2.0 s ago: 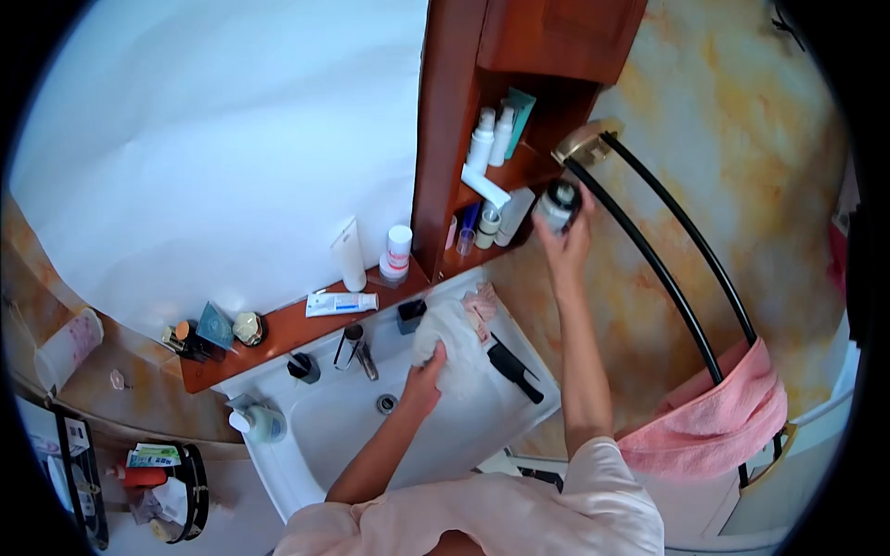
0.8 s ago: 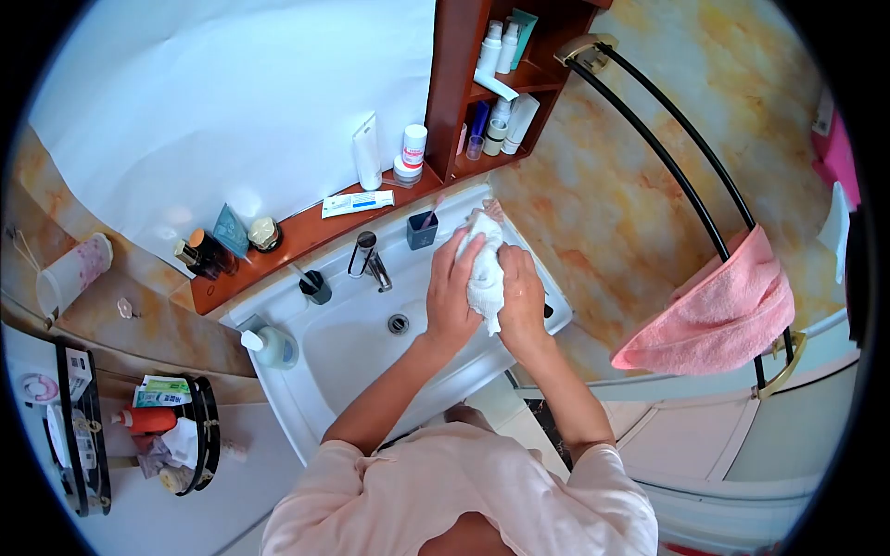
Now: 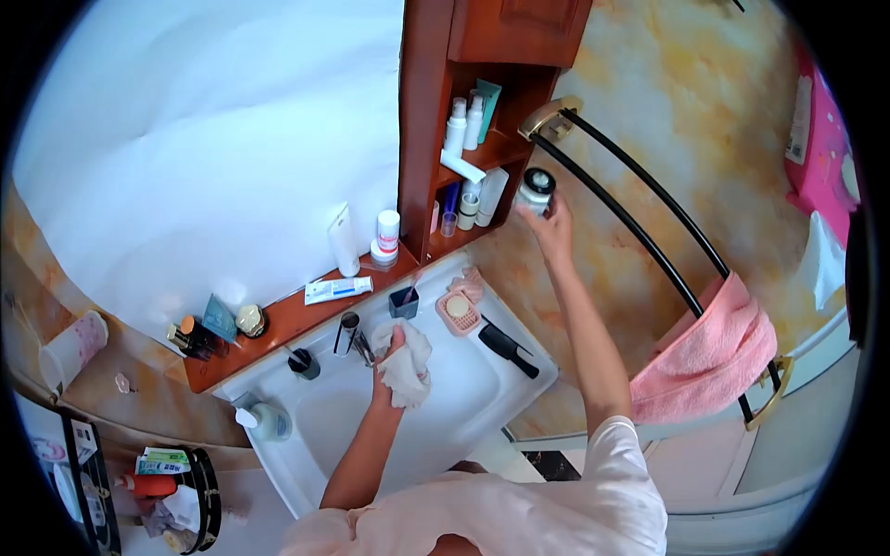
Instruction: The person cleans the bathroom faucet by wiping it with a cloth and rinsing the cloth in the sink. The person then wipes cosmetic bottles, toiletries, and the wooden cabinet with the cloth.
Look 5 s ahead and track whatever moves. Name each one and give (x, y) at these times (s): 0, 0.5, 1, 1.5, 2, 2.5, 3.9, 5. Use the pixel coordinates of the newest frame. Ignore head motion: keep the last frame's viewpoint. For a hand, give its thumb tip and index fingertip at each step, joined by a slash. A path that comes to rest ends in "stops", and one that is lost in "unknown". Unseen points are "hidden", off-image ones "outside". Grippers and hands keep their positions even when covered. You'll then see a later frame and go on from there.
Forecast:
white cleaning cloth: (406, 364) (427, 337) (440, 331) (446, 314) (516, 274) (476, 254) (514, 246) (511, 286)
small jar with black lid: (535, 190) (508, 134) (504, 126) stops
white tube with red ring: (491, 197) (491, 197) (491, 197) (491, 197) (491, 197) (491, 197) hidden (467, 279)
left hand: (395, 327)/(406, 334) (409, 313)/(424, 311) (425, 304)/(437, 305) (430, 300)/(449, 299) (476, 277)/(470, 249) (462, 248)/(465, 234) (506, 190)/(500, 172) (456, 268)/(448, 259)
right hand: (518, 207)/(535, 184) (499, 143)/(522, 127) (498, 137)/(522, 122) (446, 335)/(447, 297) (519, 278)/(523, 270) (478, 268)/(481, 250) (513, 251)/(523, 243) (514, 288)/(515, 270)

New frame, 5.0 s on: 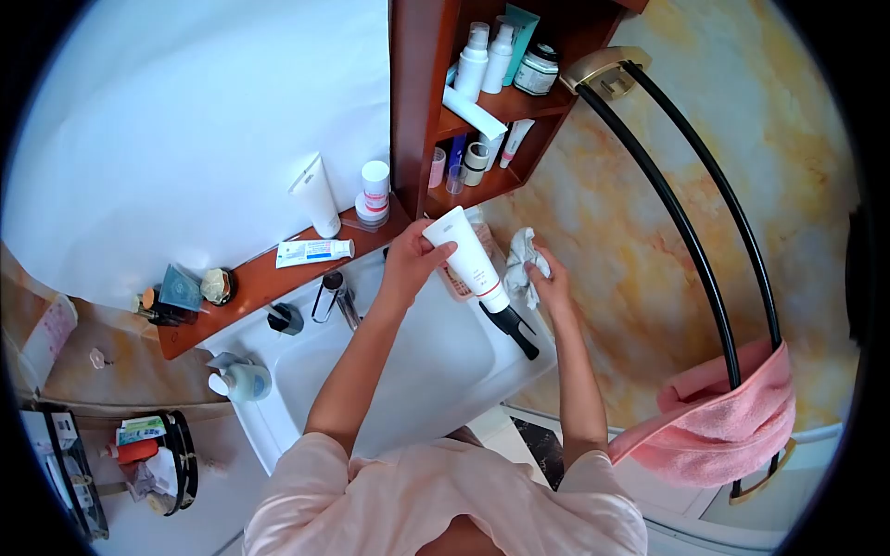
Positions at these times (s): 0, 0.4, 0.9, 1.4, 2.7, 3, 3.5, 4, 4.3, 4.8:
white cleaning cloth: (523, 263) (504, 202) (504, 204) (493, 202) (509, 200) (492, 214) (512, 206) (498, 189) (517, 254) (522, 338)
white tube with red ring: (467, 257) (452, 279) (429, 293) (422, 297) (433, 288) (435, 288) (459, 274) (465, 261) (484, 241) (516, 155)
left hand: (454, 244)/(447, 230) (446, 257)/(443, 245) (431, 257)/(443, 255) (428, 259)/(436, 261) (434, 230)/(452, 264) (435, 230)/(453, 267) (464, 259)/(466, 250) (464, 248)/(458, 237) (474, 224)/(474, 216) (512, 149)/(505, 136)
right hand: (526, 265)/(530, 243) (511, 213)/(509, 185) (512, 217)/(507, 191) (502, 221)/(498, 191) (516, 208)/(511, 178) (501, 222)/(495, 191) (518, 212)/(517, 183) (506, 210)/(495, 189) (516, 260)/(519, 231) (521, 335)/(525, 311)

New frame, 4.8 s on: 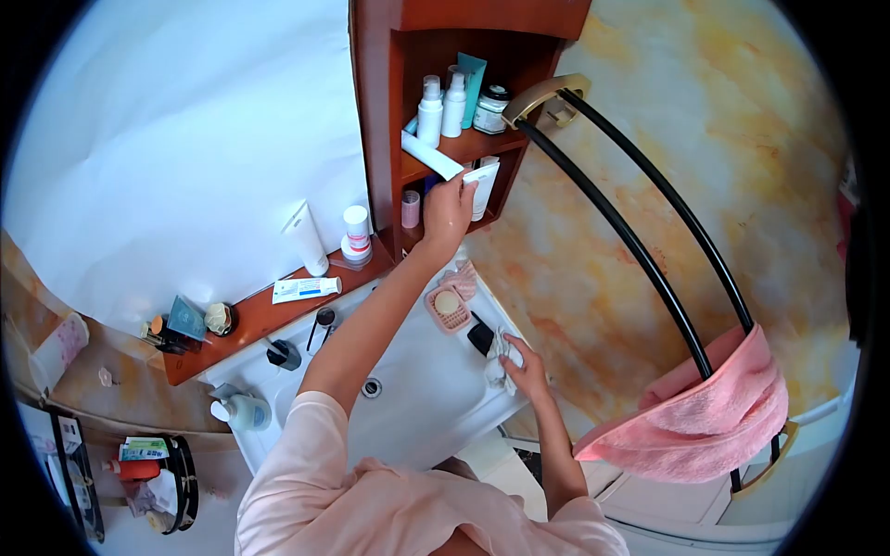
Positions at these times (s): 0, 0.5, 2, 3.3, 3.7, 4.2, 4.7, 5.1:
white cleaning cloth: (503, 361) (499, 362) (413, 355) hidden hidden outside hidden hidden
left hand: (475, 185)/(468, 175) (480, 183)/(466, 166) (355, 361)/(357, 332) (324, 417)/(322, 401) (325, 401)/(326, 387) (346, 409)/(345, 393) (357, 138)/(335, 48) outside
right hand: (503, 359)/(505, 337) (503, 363)/(510, 337) (470, 339)/(466, 319) unknown

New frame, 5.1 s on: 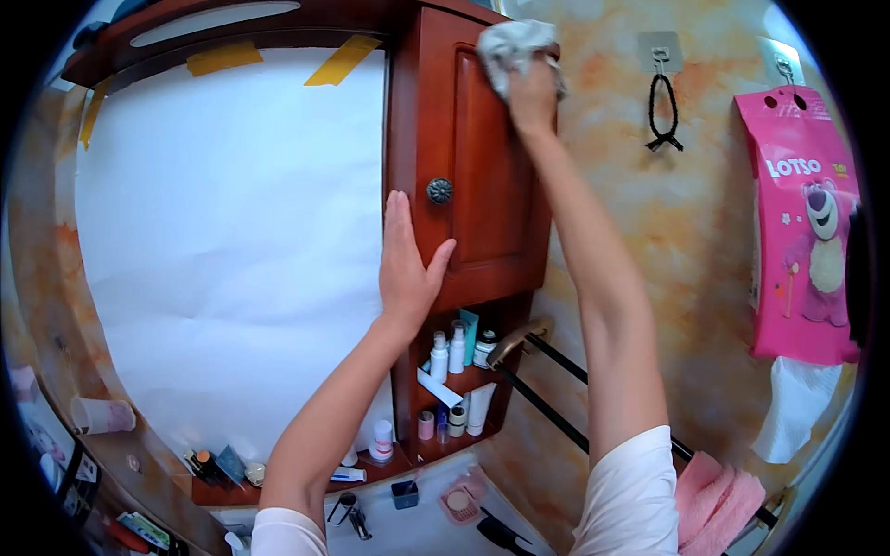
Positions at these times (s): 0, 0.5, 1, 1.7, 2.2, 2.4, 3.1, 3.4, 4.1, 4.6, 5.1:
white cleaning cloth: (515, 50) (377, 30) (531, 59) (529, 247) (497, 170) (486, 90) (486, 165) (500, 265) (408, 281) (387, 346) (379, 344)
left hand: (449, 241)/(402, 195) (444, 243)/(402, 196) (443, 243)/(402, 200) (420, 356)/(394, 303) (353, 539)/(340, 506) (340, 528)/(323, 499) (358, 526)/(348, 503) (363, 548)/(352, 523) (346, 553)/(337, 533) (343, 546)/(338, 529) (328, 545)/(325, 532)
right hand: (507, 65)/(527, 46) (394, 24)/outside (527, 69)/(545, 58) (515, 259)/(538, 250) (485, 182)/(521, 156) (474, 97)/(509, 73) (464, 186)/(502, 154) (489, 274)/(518, 251) (395, 304)/(417, 267) (393, 363)/(380, 347) (390, 361)/(376, 337)

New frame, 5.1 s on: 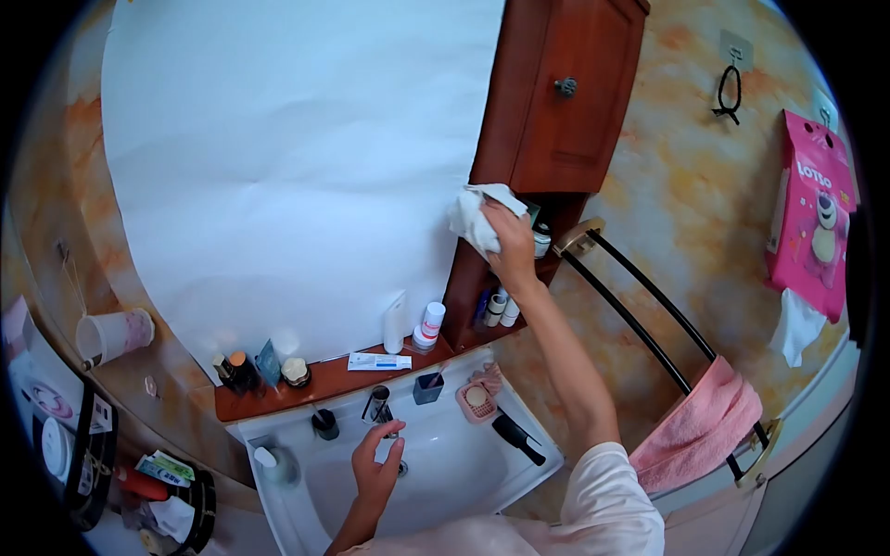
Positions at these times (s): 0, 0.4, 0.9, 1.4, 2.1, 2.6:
white cleaning cloth: (480, 215) (488, 242) (461, 336) (492, 384) (417, 416) (651, 1)
left hand: (402, 441)/(398, 426) (417, 445)/(416, 430) (435, 447)/(434, 433) (463, 430)/(442, 389) (390, 410)/(397, 387) (338, 461)/(320, 435)
right hand: (485, 234)/(482, 207) (494, 252)/(502, 235) (466, 341)/(478, 323) (516, 359)/(488, 344) (428, 433)/(431, 389) (672, 3)/outside

